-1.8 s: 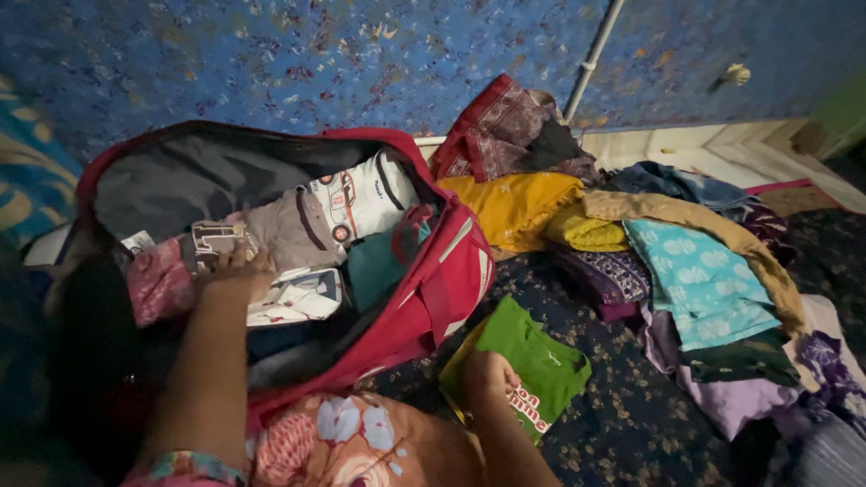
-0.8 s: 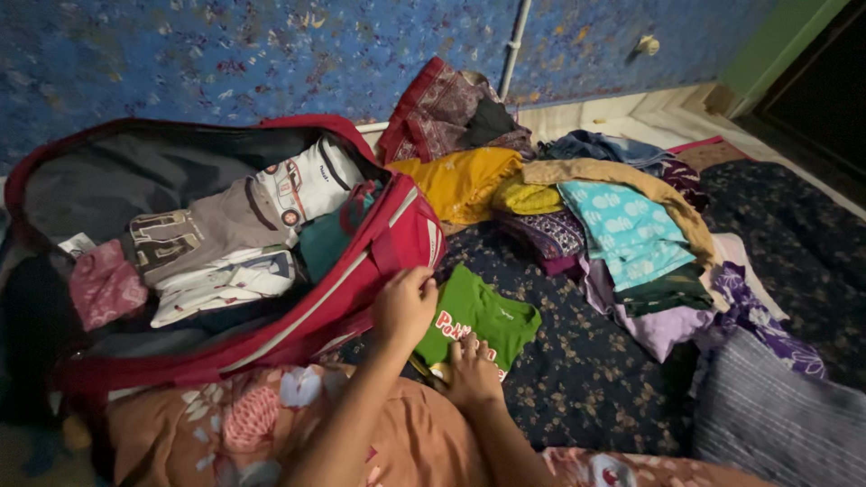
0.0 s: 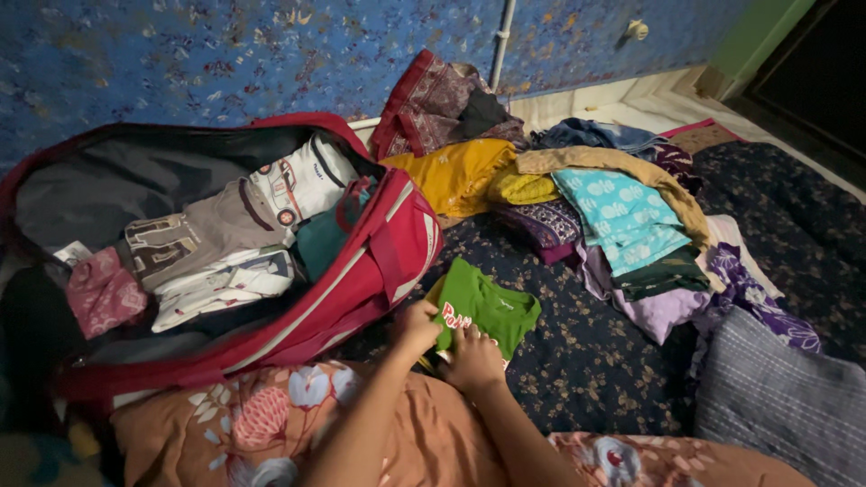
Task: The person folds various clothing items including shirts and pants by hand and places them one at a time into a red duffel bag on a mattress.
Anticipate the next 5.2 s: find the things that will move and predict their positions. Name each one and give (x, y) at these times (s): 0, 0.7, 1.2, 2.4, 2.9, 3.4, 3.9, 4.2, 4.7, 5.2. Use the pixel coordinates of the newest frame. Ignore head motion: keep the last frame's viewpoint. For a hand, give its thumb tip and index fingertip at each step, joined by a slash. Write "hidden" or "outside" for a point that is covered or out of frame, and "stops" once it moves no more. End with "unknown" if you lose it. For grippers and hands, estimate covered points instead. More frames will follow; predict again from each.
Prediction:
green printed T-shirt: (483, 314) (497, 203) (329, 153) (217, 223) stops
dark gray shorts with white stripes: hidden (472, 333) (472, 333) (447, 353) (474, 338) (473, 333) (476, 339) (482, 339) (480, 336) (550, 360)
left hand: (440, 326)/(436, 312) (453, 291)/(451, 288) (460, 284)/(458, 275) (418, 266)/(439, 273) (411, 292)/(413, 290) (425, 310)/(424, 315) (446, 325)/(433, 328) (459, 321)/(445, 332) (452, 314)/(442, 323) (442, 315)/(437, 313)
right hand: (442, 365)/(460, 332) (510, 173)/(507, 173) (308, 97)/(314, 97) (441, 300)/(441, 287) (503, 379)/(509, 361) (512, 364)/(521, 349) (512, 370)/(514, 354) (517, 357)/(519, 348) (516, 350)/(521, 339) (640, 386)/(637, 389)

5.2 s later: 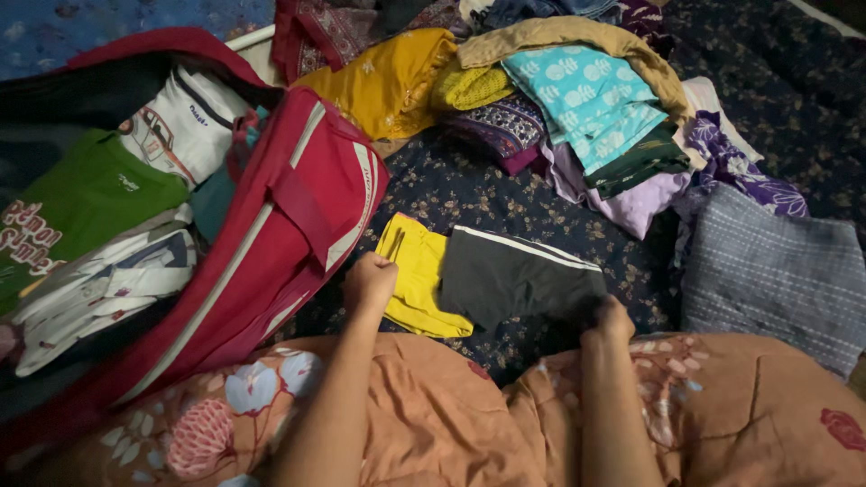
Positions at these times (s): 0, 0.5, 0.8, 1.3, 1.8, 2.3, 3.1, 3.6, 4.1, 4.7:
dark gray shorts with white stripes: (517, 280) (483, 264) (481, 269) (479, 274) (491, 273) (455, 262) (140, 203) outside outside outside
left hand: (389, 265)/(385, 263) (392, 263)/(387, 262) (394, 266)/(380, 256) (417, 258)/(409, 246) (458, 255)/(456, 247) (435, 250)/(435, 228) (149, 219)/(96, 201) outside (57, 316)/outside (296, 150)/(287, 127)
right hand: (606, 290)/(604, 293) (501, 263)/(512, 244) (520, 275)/(525, 262) (511, 277)/(522, 256) (512, 288)/(497, 234) (505, 276)/(497, 233) (398, 312)/(408, 266) (397, 307)/(409, 262) (389, 310)/(402, 264) (410, 337)/(422, 290)

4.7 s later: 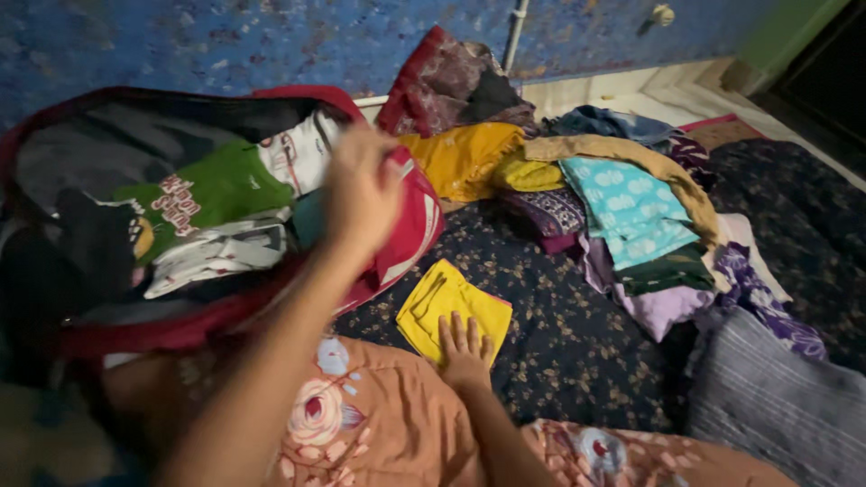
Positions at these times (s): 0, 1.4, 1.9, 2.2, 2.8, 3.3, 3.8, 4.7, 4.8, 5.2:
yellow shorts with pink trim: (453, 315) (498, 327) (506, 320) (510, 312) (526, 351) (520, 336) (501, 329) (542, 330) (541, 328) (548, 339)
left hand: (389, 169)/(388, 151) (464, 316)/(463, 318) (491, 331)/(502, 311) (460, 304)/(463, 273) (449, 323)/(450, 303) (452, 313)/(462, 286) (457, 299)/(450, 274) (498, 324)/(499, 310) stops
right hand: (424, 358)/(445, 319) (475, 331)/(499, 307) (508, 328)/(524, 314) (564, 324)/(562, 315) (621, 373)/(624, 371) (615, 345)/(626, 321) (600, 313)/(598, 296) (567, 327)/(570, 309) (550, 341)/(548, 314) (573, 350)/(577, 322)

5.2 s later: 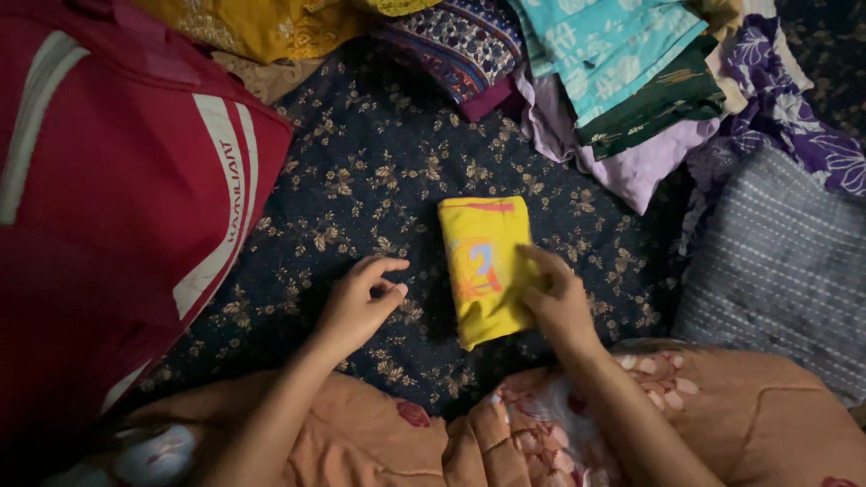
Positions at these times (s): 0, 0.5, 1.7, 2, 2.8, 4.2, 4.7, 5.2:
yellow shorts with pink trim: (489, 271) (474, 274) (446, 335) (412, 318) (443, 304) (445, 307) (449, 309) (449, 302)
left hand: (403, 289)/(405, 265) (400, 285)/(403, 260) (357, 291)/(353, 296) (339, 274)/(346, 262) (381, 296)/(364, 260) (392, 305)/(380, 287) (408, 311)/(409, 306) (394, 316)/(394, 308)
right hand: (524, 290)/(525, 243) (495, 282)/(495, 254) (521, 425)/(496, 371) (512, 335)/(499, 315) (505, 319)/(515, 303) (508, 347)/(512, 338) (508, 330)/(525, 318) (509, 320)/(521, 317)

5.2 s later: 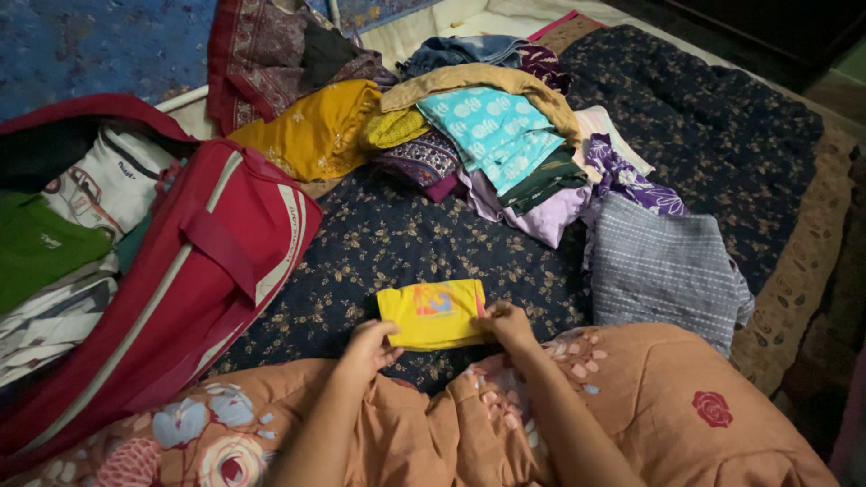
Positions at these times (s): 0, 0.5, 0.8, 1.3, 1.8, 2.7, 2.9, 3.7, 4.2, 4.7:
yellow shorts with pink trim: (433, 314) (432, 314) (434, 317) (429, 310) (472, 292) (461, 305) (445, 308) (446, 316) stops
left hand: (396, 326)/(395, 323) (401, 330)/(401, 324) (399, 330)/(400, 316) (421, 324)/(425, 297) (402, 304)/(405, 303) (428, 327)/(414, 305) (407, 323)/(400, 307) (405, 314)/(395, 313) (405, 320)/(406, 289) (401, 301)/(396, 286)
right hand: (477, 323)/(485, 321) (474, 330)/(485, 326) (473, 334)/(481, 326) (441, 333)/(442, 293) (474, 308)/(464, 306) (490, 309)/(497, 300) (485, 311)/(488, 310) (488, 296)/(484, 287) (518, 285)/(495, 282) (497, 294)/(498, 286)

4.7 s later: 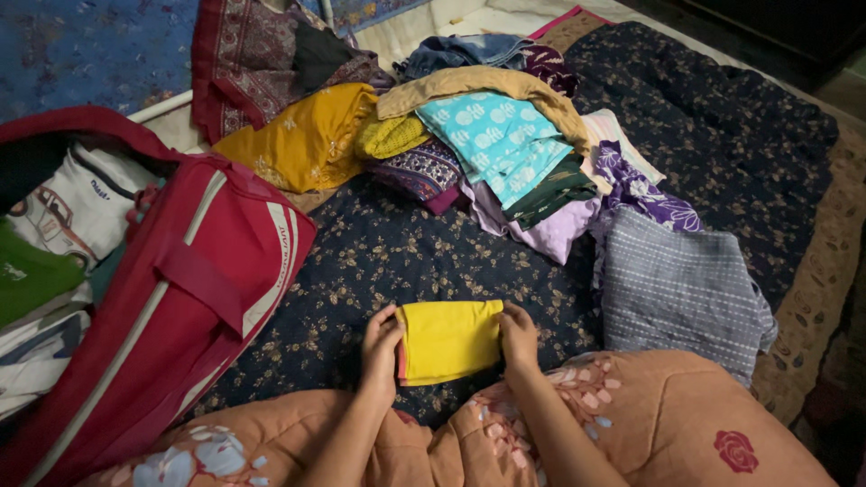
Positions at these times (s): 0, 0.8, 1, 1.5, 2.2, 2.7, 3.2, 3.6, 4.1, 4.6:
yellow shorts with pink trim: (449, 341) (448, 333) (451, 333) (459, 318) (449, 315) (448, 319) (448, 317) (441, 326) (436, 328) (438, 335)
left hand: (400, 325)/(394, 308) (411, 320)/(415, 315) (419, 324)/(419, 315) (413, 319)/(409, 293) (430, 314)/(406, 289) (425, 328)/(414, 322) (417, 315)/(408, 326) (395, 317)/(396, 321) (398, 327)/(394, 333) (395, 330)/(393, 336)
right hand: (501, 313)/(503, 303) (480, 324)/(491, 324) (489, 318)/(496, 325) (497, 301)/(491, 301) (470, 322)/(498, 307) (464, 327)/(490, 313) (487, 322)/(492, 317) (489, 330)/(498, 308) (479, 341)/(490, 324) (481, 340)/(486, 338)

